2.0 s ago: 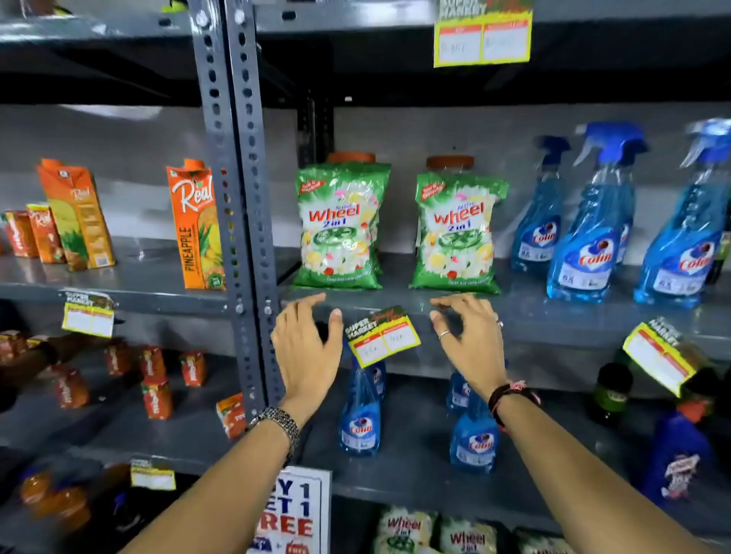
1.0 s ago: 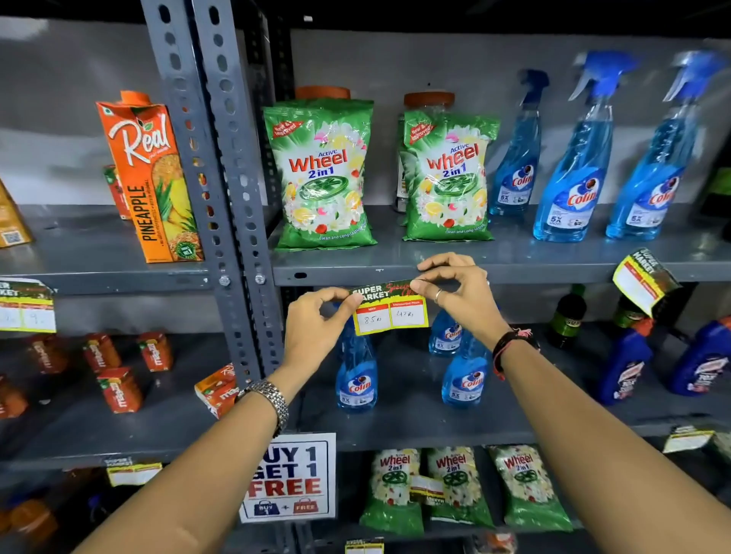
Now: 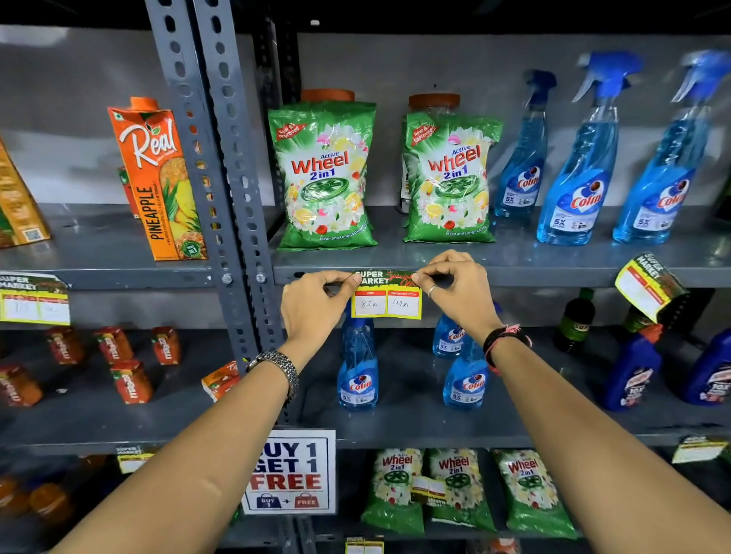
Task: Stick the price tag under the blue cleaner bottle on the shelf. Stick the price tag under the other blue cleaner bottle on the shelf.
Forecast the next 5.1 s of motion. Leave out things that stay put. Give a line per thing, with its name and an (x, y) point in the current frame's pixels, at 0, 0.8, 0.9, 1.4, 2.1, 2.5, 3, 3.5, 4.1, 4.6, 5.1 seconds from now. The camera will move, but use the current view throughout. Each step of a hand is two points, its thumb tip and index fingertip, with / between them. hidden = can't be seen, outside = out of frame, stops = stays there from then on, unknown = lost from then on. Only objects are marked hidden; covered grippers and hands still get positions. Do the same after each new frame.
yellow supermarket price tag: (650, 284) (650, 284) (650, 284) (650, 284) (654, 282) (647, 289) (651, 287) (667, 302) (668, 301) (671, 292) (670, 290)
left hand: (358, 271)/(353, 279) (362, 270)/(336, 283) (368, 273)/(344, 270) (373, 273)/(365, 257) (505, 258)/(502, 241) (651, 257)/(637, 249) (645, 258)/(636, 261) (634, 283)/(626, 279) (634, 288)/(621, 283) (638, 280)/(621, 275) (626, 279)/(614, 282)
right hand: (415, 275)/(414, 275) (410, 271)/(421, 268) (405, 272)/(428, 254) (404, 271)/(428, 251) (631, 285)/(623, 272) (683, 301)/(682, 301) (680, 287)/(677, 292) (693, 291)/(692, 287) (686, 288)/(691, 282) (684, 278)/(685, 271) (679, 277)/(688, 273)

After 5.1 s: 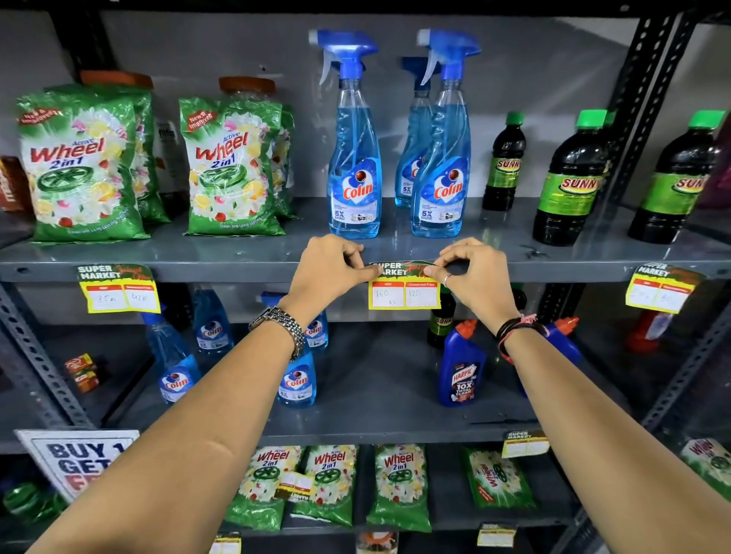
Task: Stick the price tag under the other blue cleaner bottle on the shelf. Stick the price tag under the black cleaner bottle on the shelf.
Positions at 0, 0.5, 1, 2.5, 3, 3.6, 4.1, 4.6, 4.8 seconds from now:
yellow supermarket price tag: (404, 286) (404, 287) (404, 286) (441, 289) stops
yellow supermarket price tag: (662, 288) (662, 288) (662, 288) (683, 290) (685, 298) (673, 304) (669, 289) (659, 285) (658, 285)
left hand: (378, 273)/(362, 276) (397, 261)/(380, 250) (380, 267)/(382, 245) (666, 270)/(646, 263) (653, 276)/(643, 279) (643, 287)/(630, 280) (642, 273)/(635, 269) (636, 270)/(625, 269) (633, 271)/(618, 267)
right hand: (427, 271)/(435, 267) (403, 267)/(432, 246) (427, 269)/(432, 253) (689, 281)/(690, 278) (709, 284)/(700, 286) (696, 287)/(686, 287) (693, 270)/(686, 268) (688, 265)/(684, 265) (685, 265)/(697, 256)

